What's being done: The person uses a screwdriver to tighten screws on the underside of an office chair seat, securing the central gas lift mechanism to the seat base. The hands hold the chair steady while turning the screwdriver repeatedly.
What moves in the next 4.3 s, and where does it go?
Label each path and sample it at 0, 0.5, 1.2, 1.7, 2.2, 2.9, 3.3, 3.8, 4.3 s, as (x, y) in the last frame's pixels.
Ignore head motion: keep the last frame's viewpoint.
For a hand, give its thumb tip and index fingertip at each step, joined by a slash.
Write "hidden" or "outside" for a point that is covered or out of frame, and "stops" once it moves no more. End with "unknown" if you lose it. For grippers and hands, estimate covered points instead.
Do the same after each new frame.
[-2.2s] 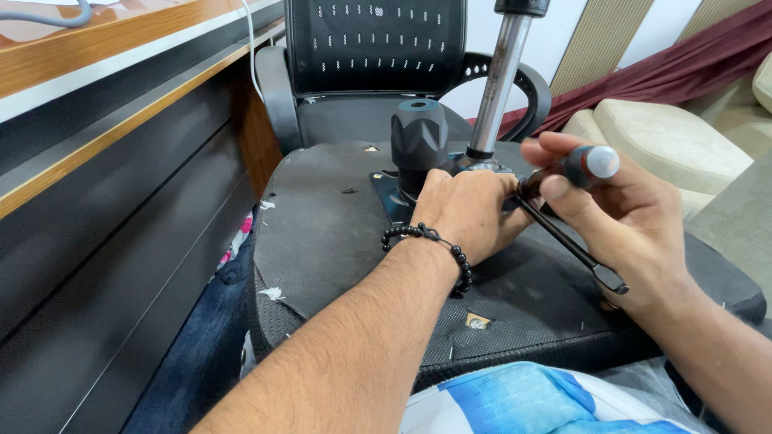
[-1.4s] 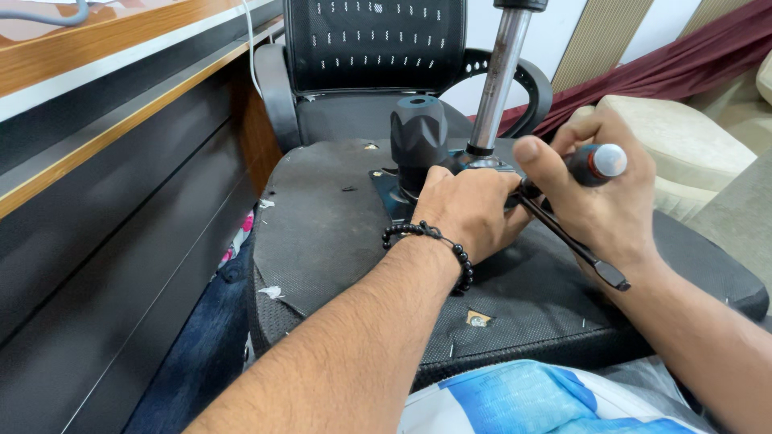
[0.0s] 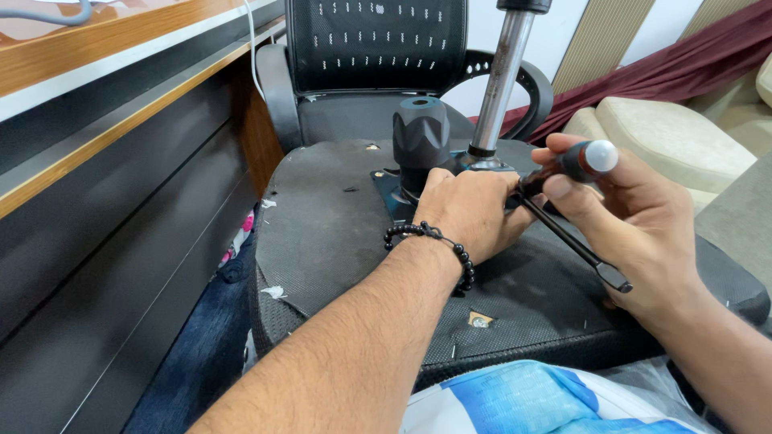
left hand: (545, 205)/(515, 216) (542, 208)/(514, 215) (545, 205)/(511, 216) (545, 210)/(518, 212) (542, 209)/(514, 211) (541, 210)/(513, 214) (548, 204)/(516, 211) (546, 210)/(514, 213) (534, 219)/(523, 208)
right hand: (560, 192)/(561, 153) (558, 190)/(557, 147) (559, 194)/(563, 149) (557, 193)/(551, 146) (562, 193)/(568, 141) (553, 193)/(559, 141) (543, 184)/(578, 163) (548, 195)/(569, 154) (552, 193)/(555, 158)

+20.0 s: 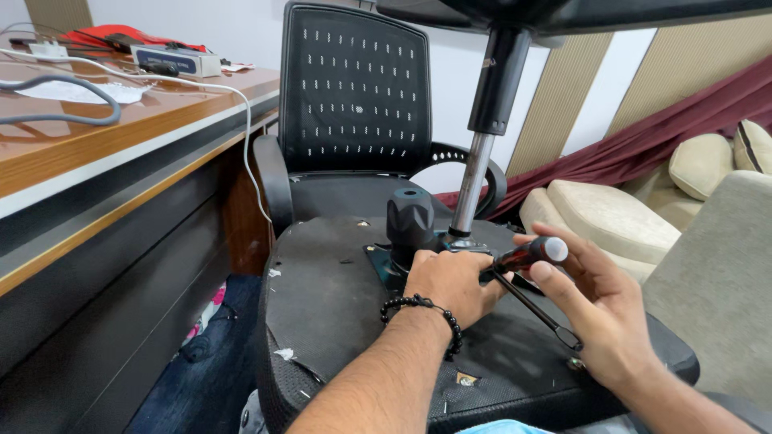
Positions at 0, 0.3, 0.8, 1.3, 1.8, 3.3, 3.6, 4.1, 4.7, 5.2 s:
red and black screwdriver: (523, 256) (517, 250) (513, 257) (513, 255) (502, 256) (499, 253) (504, 255) (523, 256) (526, 255) (529, 254)
left hand: (517, 281)/(494, 279) (511, 279)/(489, 280) (506, 291)/(490, 273) (513, 280)/(492, 278) (509, 285)/(481, 288) (484, 275)/(483, 271) (487, 274)/(482, 267) stops
right hand: (542, 269)/(537, 227) (516, 262)/(536, 244) (511, 273)/(511, 247) (528, 275)/(517, 227) (514, 279)/(507, 235) (499, 271)/(510, 242) (512, 276)/(501, 243) (508, 267)/(521, 228) (514, 269)/(517, 245) (516, 269)/(548, 262)

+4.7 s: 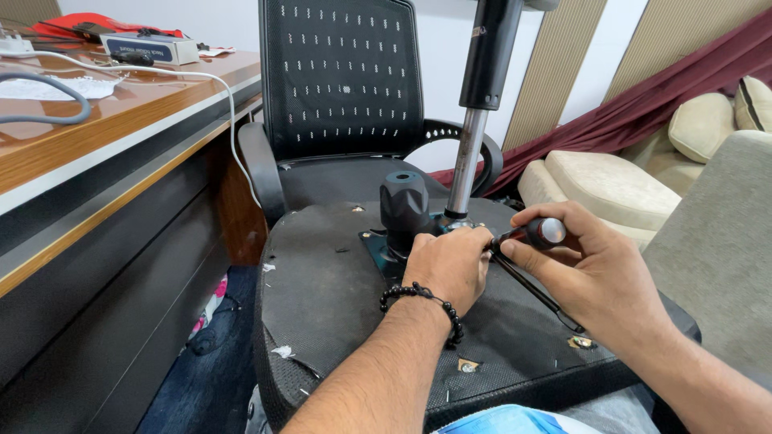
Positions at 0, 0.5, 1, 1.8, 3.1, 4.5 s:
red and black screwdriver: (526, 235) (529, 233) (523, 230) (511, 233) (512, 233) (522, 228)
right hand: (514, 250)/(517, 225) (516, 249)/(549, 240) (511, 242)/(540, 223) (517, 252)/(531, 227) (509, 257)/(514, 212) (508, 243)/(524, 225)

